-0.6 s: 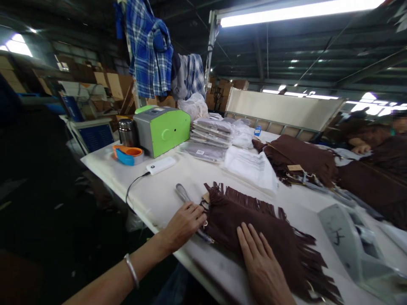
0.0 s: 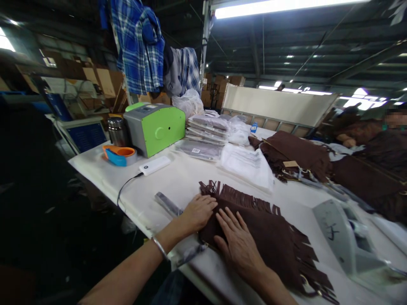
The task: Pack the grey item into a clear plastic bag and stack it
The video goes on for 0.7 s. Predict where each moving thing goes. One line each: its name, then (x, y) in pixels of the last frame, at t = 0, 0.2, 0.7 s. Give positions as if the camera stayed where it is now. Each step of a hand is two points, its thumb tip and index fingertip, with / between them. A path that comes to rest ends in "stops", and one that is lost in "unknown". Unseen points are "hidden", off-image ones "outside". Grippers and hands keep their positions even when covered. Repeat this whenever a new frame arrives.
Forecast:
left hand: (210, 208)/(218, 202) (187, 191)/(190, 184) (199, 212)/(193, 213)
right hand: (216, 236)/(215, 215) (222, 232)/(221, 211) (224, 224)/(225, 205)

